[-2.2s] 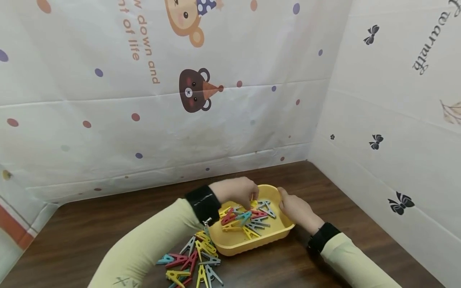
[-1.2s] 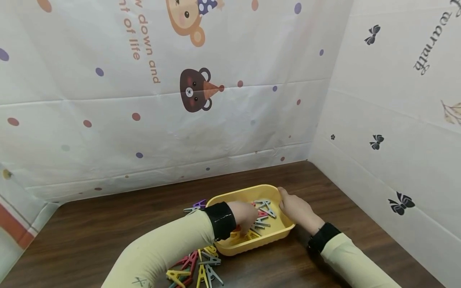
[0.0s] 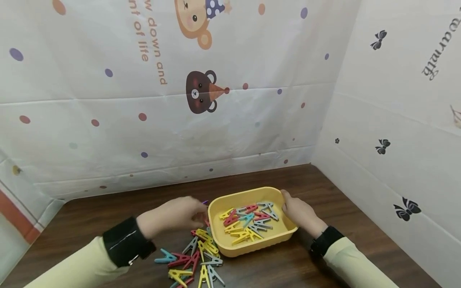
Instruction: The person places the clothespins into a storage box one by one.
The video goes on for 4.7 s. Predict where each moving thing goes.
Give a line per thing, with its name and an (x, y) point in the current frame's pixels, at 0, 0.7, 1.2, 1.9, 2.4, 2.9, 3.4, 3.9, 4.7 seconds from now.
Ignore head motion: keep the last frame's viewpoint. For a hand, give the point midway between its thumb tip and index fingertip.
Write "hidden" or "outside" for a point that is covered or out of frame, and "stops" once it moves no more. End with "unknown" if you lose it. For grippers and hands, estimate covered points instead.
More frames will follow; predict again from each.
light blue clothespin: (166, 257) (168, 257) (208, 232) (260, 200) (245, 221) (244, 222) (234, 226) stops
left hand: (205, 226) (168, 262) unknown

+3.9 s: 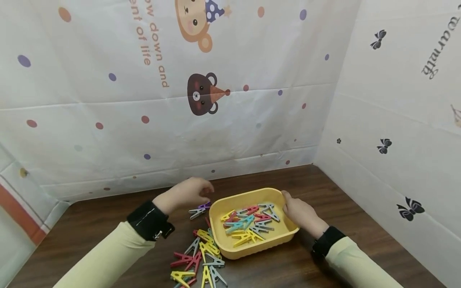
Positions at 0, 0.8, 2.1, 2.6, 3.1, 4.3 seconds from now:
gray clothespin: (197, 212) (198, 211) (263, 214) (247, 227) (232, 240) (232, 240)
left hand: (212, 199) (201, 213) (261, 219) unknown

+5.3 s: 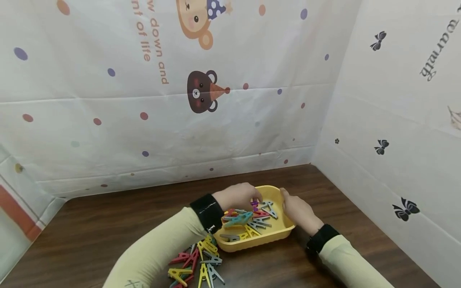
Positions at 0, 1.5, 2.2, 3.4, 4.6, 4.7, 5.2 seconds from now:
purple clothespin: (255, 204) (272, 223) stops
red clothespin: hidden hidden (206, 223) (206, 193) (256, 209) (255, 208) (253, 205)
left hand: (259, 209) (263, 195) (204, 224) (207, 199) (261, 207) (262, 204) (264, 199)

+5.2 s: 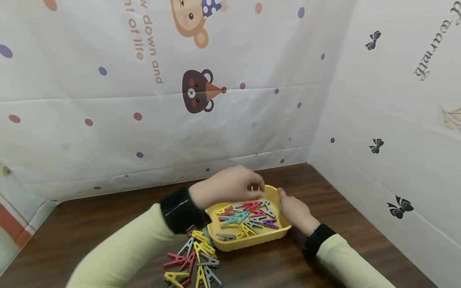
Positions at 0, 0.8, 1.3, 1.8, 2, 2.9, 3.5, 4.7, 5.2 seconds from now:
red clothespin: (175, 260) (177, 258) (176, 254) (215, 203) (233, 203) (257, 204) hidden (240, 221) (240, 221)
left hand: (262, 200) (176, 263) (175, 261) (218, 215) (239, 213) (259, 213) (245, 221) (179, 278) (181, 280)

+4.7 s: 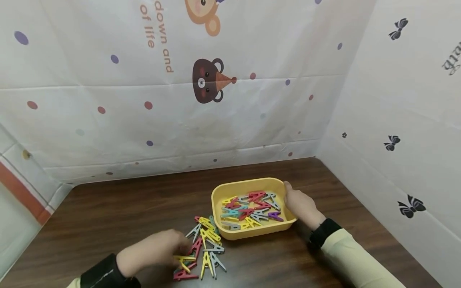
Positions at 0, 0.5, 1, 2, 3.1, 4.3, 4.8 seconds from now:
yellow clothespin: (185, 262) (184, 259) (184, 247) hidden (257, 205) stops
gray clothespin: (194, 232) (194, 232) (194, 232) (194, 232) (194, 232) (197, 230) (191, 221)
left hand: (186, 265) (187, 267) (188, 252) (249, 203) (253, 196) (196, 237) (186, 228)

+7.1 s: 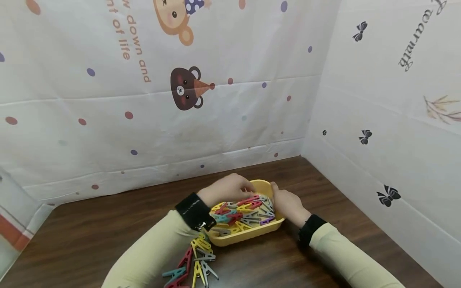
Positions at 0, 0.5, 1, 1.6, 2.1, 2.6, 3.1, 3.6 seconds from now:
yellow clothespin: (194, 231) (194, 231) (194, 229) (191, 230) (179, 209) (225, 187) (255, 203) hidden
left hand: (255, 197) (200, 220) (199, 233) (194, 235) (180, 213) (226, 190) (251, 207) (262, 212)

